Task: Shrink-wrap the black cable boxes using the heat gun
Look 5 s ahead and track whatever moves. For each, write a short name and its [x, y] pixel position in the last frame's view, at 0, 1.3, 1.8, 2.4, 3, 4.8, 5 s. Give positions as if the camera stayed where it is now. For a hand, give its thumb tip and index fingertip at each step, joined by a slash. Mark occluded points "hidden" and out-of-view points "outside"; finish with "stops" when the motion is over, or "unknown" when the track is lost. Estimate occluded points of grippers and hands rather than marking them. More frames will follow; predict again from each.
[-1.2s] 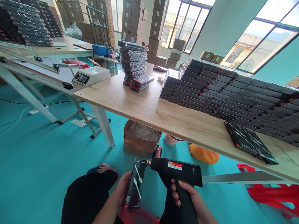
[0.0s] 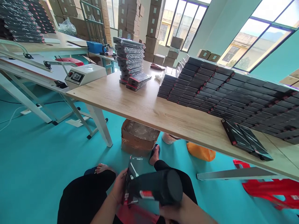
black heat gun: [156, 187] [164, 177] [157, 179] [169, 175] [169, 190] [175, 171] [175, 170]
black cable box: [133, 177] [124, 169] [120, 171] [124, 171] [126, 173] hidden hidden
left hand: [132, 169]/[132, 169] [120, 165]/[124, 164] [120, 165]/[124, 161] [122, 168]/[124, 162] [125, 172]/[125, 170] unknown
right hand: [162, 205]/[161, 200] [160, 198]/[159, 202] [158, 198]/[157, 200] [169, 188]/[164, 188] [172, 211]/[166, 209] [175, 179]/[169, 181] [175, 177]/[168, 179]

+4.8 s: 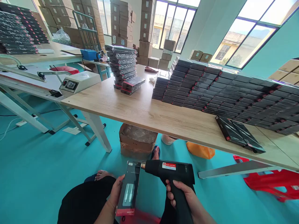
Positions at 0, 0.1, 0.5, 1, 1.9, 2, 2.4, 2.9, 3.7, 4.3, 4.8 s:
black heat gun: [172, 171] [172, 170] [154, 183] [158, 163] [159, 184] [161, 199] [161, 175] [155, 168] [155, 182] [170, 175] [171, 183]
black cable box: hidden hidden [130, 184] [132, 186] [129, 185] [130, 183] [129, 183] [130, 185] [120, 175] [121, 176] [123, 177]
right hand: [173, 180]/[167, 182] [172, 178]/[166, 180] [158, 202]/[156, 200] [157, 182]/[157, 182] [167, 206]/[166, 203] [171, 221]/[170, 217] [161, 193]/[160, 193] [156, 192]/[156, 189] [157, 198]/[155, 199] [168, 189]/[164, 190] [172, 205]/[168, 207]

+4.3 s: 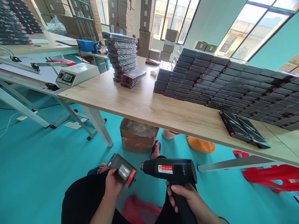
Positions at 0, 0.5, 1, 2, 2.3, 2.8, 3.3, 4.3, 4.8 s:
black heat gun: [171, 170] [172, 177] [167, 171] [170, 165] [171, 163] [159, 169] [171, 162] [165, 192] [161, 157]
black cable box: [122, 170] [124, 171] [131, 168] [134, 168] [134, 169] [128, 170] [134, 171] [125, 174] [127, 179]
left hand: [118, 169]/[119, 161] [120, 171]/[121, 166] [130, 173]/[130, 166] [129, 174]/[130, 168] [127, 175]/[131, 168] [128, 174]/[132, 167] [129, 173]/[132, 168] [121, 168]/[123, 166] unknown
right hand: [170, 184]/[165, 184] [173, 199]/[169, 200] [169, 186]/[164, 186] [170, 180]/[168, 179] [169, 178]/[168, 178] [162, 186]/[160, 185] [170, 176]/[167, 176] [170, 216]/[170, 221] [161, 173]/[159, 174]

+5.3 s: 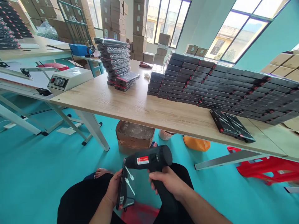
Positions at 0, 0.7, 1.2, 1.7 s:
black heat gun: [149, 159] [155, 156] [153, 184] [159, 173]
black cable box: [127, 185] [122, 179] [119, 176] [122, 177]
right hand: [151, 175]/[150, 174] [155, 173]/[155, 171] [156, 205]/[156, 213] [158, 192]/[157, 194]

